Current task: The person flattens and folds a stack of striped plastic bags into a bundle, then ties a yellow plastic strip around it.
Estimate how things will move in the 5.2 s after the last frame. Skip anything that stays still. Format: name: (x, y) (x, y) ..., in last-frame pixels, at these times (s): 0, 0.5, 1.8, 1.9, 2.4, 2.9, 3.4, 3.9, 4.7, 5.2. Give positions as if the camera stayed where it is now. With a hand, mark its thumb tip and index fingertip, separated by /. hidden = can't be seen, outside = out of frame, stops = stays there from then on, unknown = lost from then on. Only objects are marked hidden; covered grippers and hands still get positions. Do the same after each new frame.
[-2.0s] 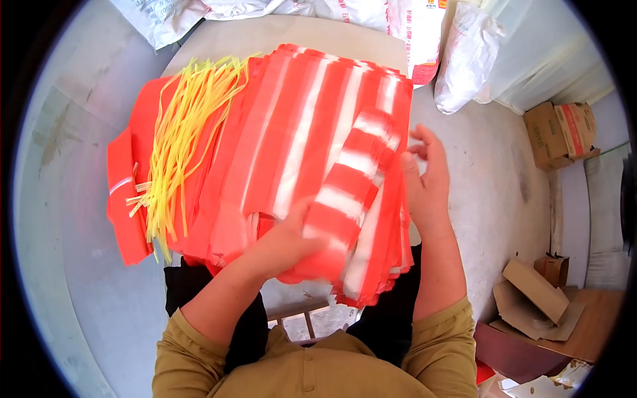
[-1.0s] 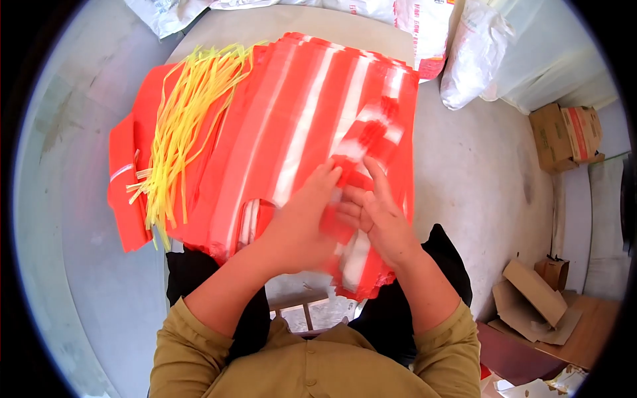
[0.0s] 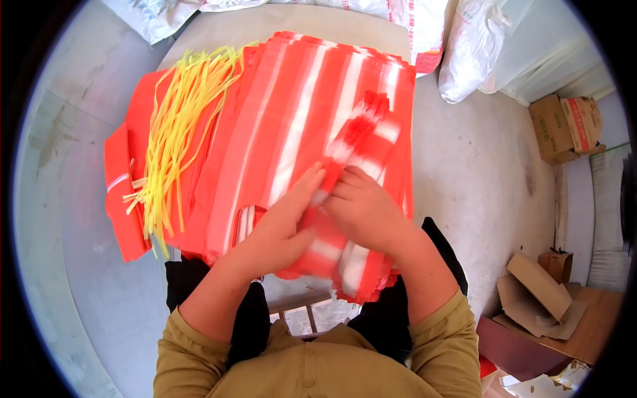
left hand: (302, 231)/(321, 172) (310, 233)/(336, 186) (312, 236)/(340, 197) (312, 236)/(340, 197) (316, 235)/(342, 196) (326, 247)/(342, 206) (322, 269)/(335, 226) (314, 286)/(330, 244) (307, 295)/(331, 255) (305, 296)/(329, 260)
right hand: (333, 210)/(328, 206) (351, 175)/(356, 175) (372, 130)/(370, 122) (383, 123)/(380, 110) (338, 176)/(336, 151) (346, 158)/(346, 122) (343, 154)/(346, 118) (344, 148)/(350, 114) stops

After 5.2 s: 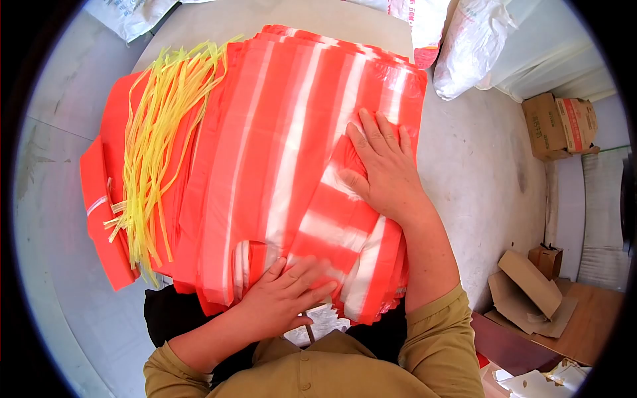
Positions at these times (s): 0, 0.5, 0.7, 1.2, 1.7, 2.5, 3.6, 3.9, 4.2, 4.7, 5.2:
folded red-and-white striped bag bundle: (338, 209) (339, 209) (339, 210) (339, 211) (339, 211) (340, 211) (334, 217) (329, 215) (322, 213) (317, 211) (318, 208)

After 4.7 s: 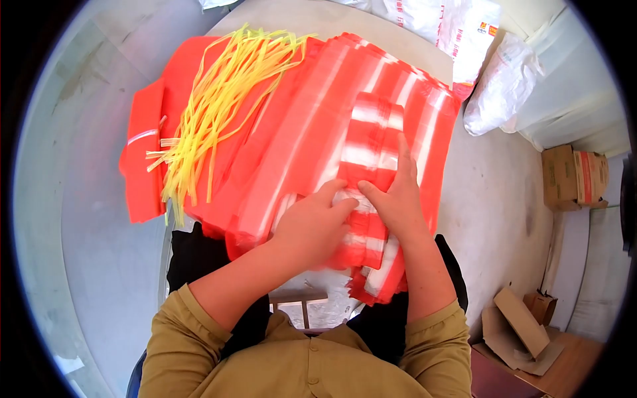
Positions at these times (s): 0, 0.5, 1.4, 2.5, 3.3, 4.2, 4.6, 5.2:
folded red-and-white striped bag bundle: (365, 179) (365, 178) (377, 187) (381, 192) (385, 193) (395, 193) (403, 195) (401, 194)
yellow plastic strip: hidden hidden (291, 122) (415, 199) (423, 201) (435, 190) (437, 201) (397, 185)
left hand: (340, 226)/(350, 204) (273, 157)/(272, 141) (262, 124)/(291, 122) (380, 193)/(367, 157) (354, 198)/(359, 164) (358, 214)/(367, 190) (359, 197)/(370, 180) (383, 211)/(401, 198)
right hand: (362, 184)/(402, 136) (362, 183)/(407, 132) (386, 169)/(405, 145) (442, 209)/(441, 208) (438, 211)/(434, 219) (483, 177)/(446, 181) (491, 205)/(446, 187) (380, 194)/(382, 184)

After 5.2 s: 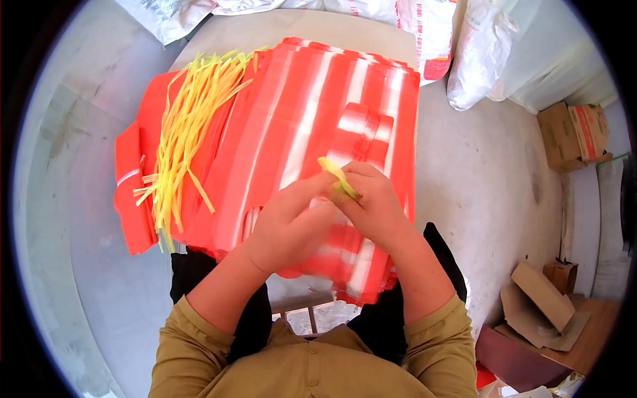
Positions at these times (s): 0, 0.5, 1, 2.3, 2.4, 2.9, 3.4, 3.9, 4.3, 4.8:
folded red-and-white striped bag bundle: (348, 191) (344, 192) (342, 192) (341, 191) (341, 191) (340, 191) stops
yellow plastic strip: (342, 182) (341, 177) (338, 173) (337, 186) (333, 186) (328, 172) (334, 184) (334, 181) (335, 181) (331, 187)
left hand: (329, 213)/(340, 196) (323, 186)/(322, 178) (327, 189)/(330, 180) (317, 181)/(302, 181) (318, 181)/(303, 181) (324, 187)/(316, 182) (307, 175)/(315, 149) (326, 185)/(324, 183) (328, 192)/(322, 188) (322, 184)/(319, 185)
right hand: (331, 194)/(331, 184) (332, 199)/(336, 188) (353, 187)/(345, 178) (354, 187)/(359, 192) (344, 192)/(348, 199) (332, 190)/(344, 195) (333, 189)/(335, 188) (337, 198)/(340, 187) (338, 187)/(331, 171) (334, 191)/(336, 170)

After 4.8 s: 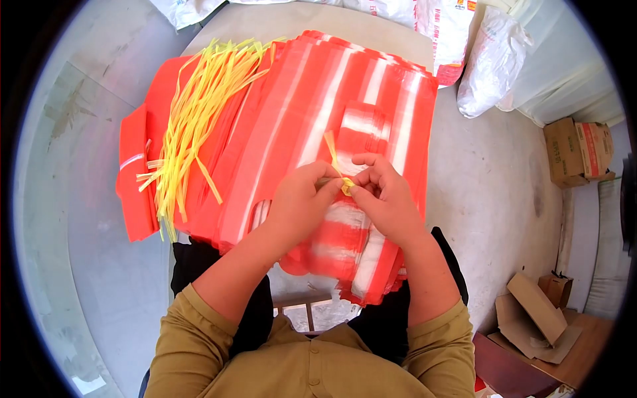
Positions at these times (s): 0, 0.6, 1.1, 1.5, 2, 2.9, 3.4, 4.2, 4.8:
folded red-and-white striped bag bundle: (350, 190) (350, 191) (352, 191) (340, 193) (345, 198) (355, 194) (362, 197) (367, 195) (367, 195)
yellow plastic strip: (346, 185) (347, 187) (347, 188) (333, 178) (347, 189) (356, 183) (360, 189) (352, 182) (354, 184)
left hand: (337, 182)/(334, 183) (327, 173)/(323, 174) (327, 194)/(328, 179) (326, 196)/(328, 182) (326, 198)/(338, 182) (349, 218)/(347, 192) (355, 225)/(353, 196) (354, 237)/(355, 204) (353, 238)/(350, 205)
right hand: (350, 190)/(352, 168) (365, 207)/(365, 184) (377, 195)/(383, 175) (367, 198)/(361, 160) (370, 173)/(392, 144) (384, 189)/(404, 153) (382, 183)/(400, 151) (364, 206)/(358, 173) (359, 194)/(355, 167)

